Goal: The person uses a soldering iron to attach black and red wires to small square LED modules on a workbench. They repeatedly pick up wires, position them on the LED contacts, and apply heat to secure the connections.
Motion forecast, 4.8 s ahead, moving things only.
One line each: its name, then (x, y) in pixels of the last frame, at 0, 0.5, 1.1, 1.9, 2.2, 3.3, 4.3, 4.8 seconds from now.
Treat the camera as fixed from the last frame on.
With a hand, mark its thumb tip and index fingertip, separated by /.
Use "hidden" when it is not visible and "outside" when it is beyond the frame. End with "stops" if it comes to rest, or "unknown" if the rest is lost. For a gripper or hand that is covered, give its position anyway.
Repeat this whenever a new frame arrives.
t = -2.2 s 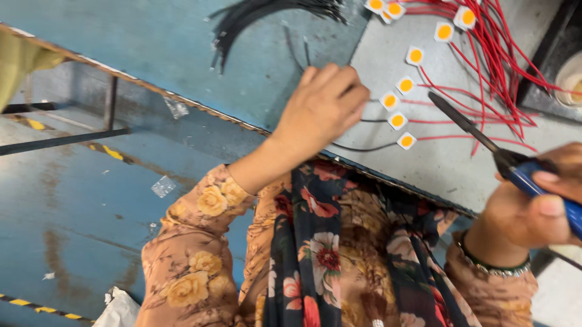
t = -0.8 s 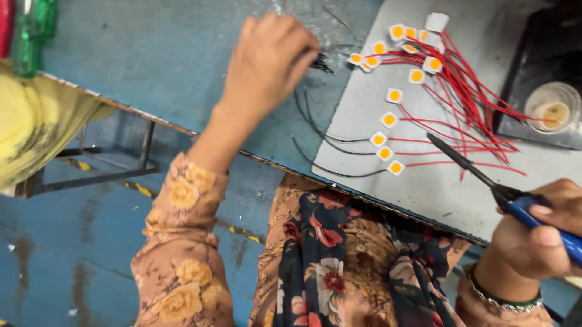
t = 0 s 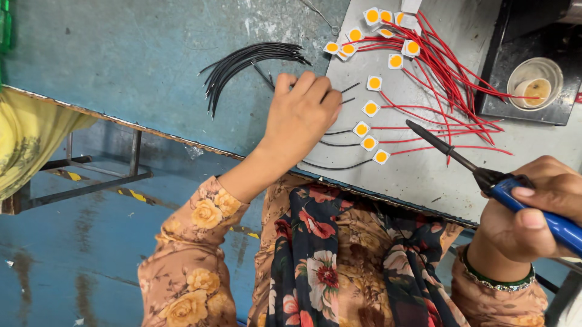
blue soldering iron: (498, 185) (471, 167) (440, 153) (437, 151) (437, 156) (444, 154) (501, 144) (491, 144)
short black wire: (305, 95) (310, 95) (311, 95) (311, 96) (311, 97) (310, 95) (327, 73) (311, 85)
left hand: (335, 104)/(333, 101) (349, 115)/(349, 106) (350, 114)/(348, 107) (349, 115)/(348, 107) (349, 115)/(348, 108) (346, 114)/(347, 107) (355, 76)/(366, 63) (336, 102)/(349, 91)
right hand: (528, 208)/(532, 197) (496, 184)/(505, 176) (444, 159)/(460, 149) (430, 155)/(446, 146) (427, 158)/(442, 150) (445, 158)/(463, 150) (538, 165)/(533, 150) (521, 160)/(521, 146)

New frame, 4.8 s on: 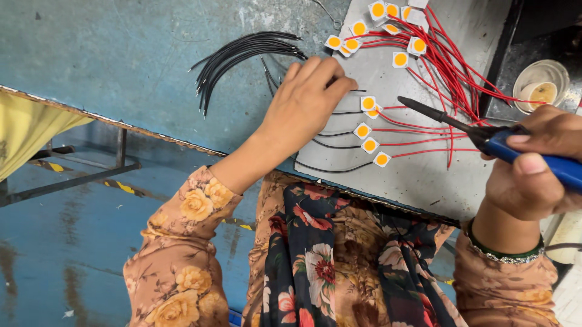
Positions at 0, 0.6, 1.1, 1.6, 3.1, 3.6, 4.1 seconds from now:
blue soldering iron: (496, 143) (463, 140) (455, 133) (449, 139) (510, 138) hidden hidden
short black wire: (311, 80) (305, 73) (304, 73) (304, 72) (304, 69) (303, 79) (301, 81)
left hand: (336, 98)/(350, 87) (337, 96)/(348, 88) (336, 95)/(347, 88) (335, 96)/(346, 88) (340, 96)/(350, 87) (323, 102)/(339, 93) (324, 102)/(340, 92)
right hand: (527, 160)/(526, 145) (460, 138)/(475, 132) (444, 130)/(458, 120) (427, 130)/(439, 121) (542, 153)/(531, 136) unknown

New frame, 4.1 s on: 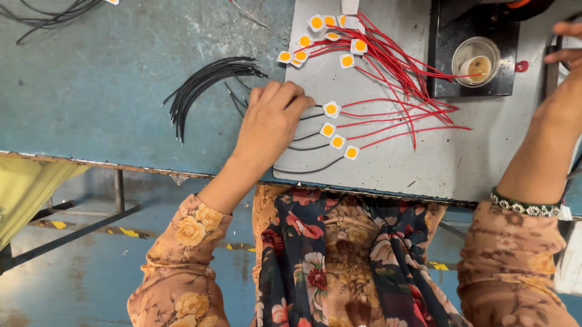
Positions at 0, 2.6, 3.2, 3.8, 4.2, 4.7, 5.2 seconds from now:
square LED module with wire: hidden hidden hidden (326, 115) (327, 129) (329, 167) (329, 167)
square LED module with wire: hidden hidden hidden (334, 110) (332, 111) (330, 111) (329, 123)
right hand: outside/(575, 38) (469, 159)/(468, 155) (400, 133)/(408, 119) (382, 138)/(383, 127) (383, 120)/(384, 113) (386, 114)/(387, 108) (387, 119)/(394, 108)

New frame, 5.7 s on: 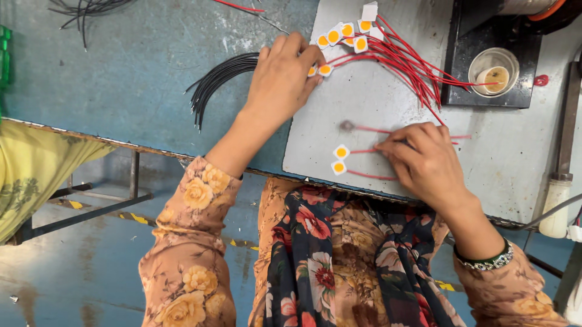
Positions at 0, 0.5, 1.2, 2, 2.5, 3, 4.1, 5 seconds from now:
square LED module with wire: (346, 125) (348, 140) (348, 140) (348, 140) (348, 140) (348, 140) (351, 141) (361, 133)
square LED module with wire: hidden hidden hidden hidden (345, 114) (345, 111) (354, 120) (355, 122)
square LED module with wire: hidden hidden hidden hidden (353, 110) (372, 92) (375, 96) (375, 96)
left hand: (319, 81)/(319, 65) (339, 71)/(339, 60) (340, 98)/(340, 96) (368, 110)/(366, 101) (341, 122)/(344, 101) (350, 123)/(348, 101) (349, 146)/(347, 133) (340, 128)/(350, 118)
right hand: (389, 154)/(382, 148) (395, 89)/(399, 84) (409, 91)/(413, 75) (429, 126)/(437, 116) (433, 120)/(440, 123) (456, 118)/(459, 120) (412, 134)/(419, 129) (403, 140)/(405, 136)

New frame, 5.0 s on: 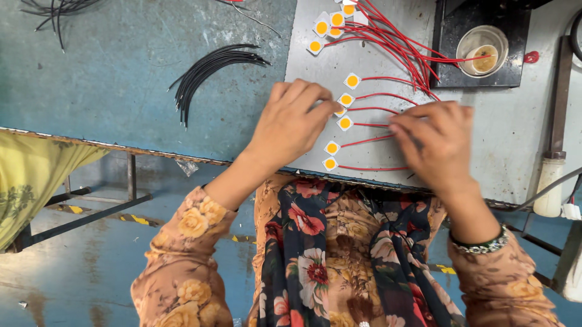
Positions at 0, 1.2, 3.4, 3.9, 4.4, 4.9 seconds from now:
blue soldering iron: hidden hidden hidden (483, 220) (437, 224) (419, 217)
square LED module with wire: (340, 111) (341, 113) (352, 109) stops
square LED module with wire: (346, 99) (347, 94) (359, 97) stops
left hand: (325, 118)/(335, 107) (321, 121)/(336, 108) (304, 150)/(303, 143) (321, 157)/(322, 152) stops
right hand: (392, 127)/(394, 122) (377, 119)/(358, 104) unknown

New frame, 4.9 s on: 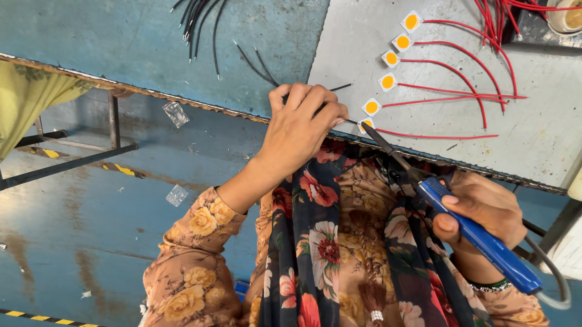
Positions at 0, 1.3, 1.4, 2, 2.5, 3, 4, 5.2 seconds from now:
blue soldering iron: (447, 204) (427, 201) (442, 203) (438, 200) (495, 191) (485, 189) (453, 186) (466, 187)
short black wire: (291, 94) (290, 94) (289, 94) (288, 94) (338, 126) stops
left hand: (340, 120)/(342, 114) (340, 119)/(343, 110) (339, 119)/(343, 111) (340, 119)/(342, 110) (332, 105)/(329, 91) (340, 104)/(341, 99) (332, 113)/(342, 104) (332, 114)/(343, 102)
right hand: (438, 215)/(448, 194) (408, 203)/(422, 193) (419, 203)/(438, 189) (420, 200)/(436, 189) (504, 194)/(515, 177) (488, 193)/(492, 181) (441, 184)/(465, 173) (438, 175)/(458, 173)

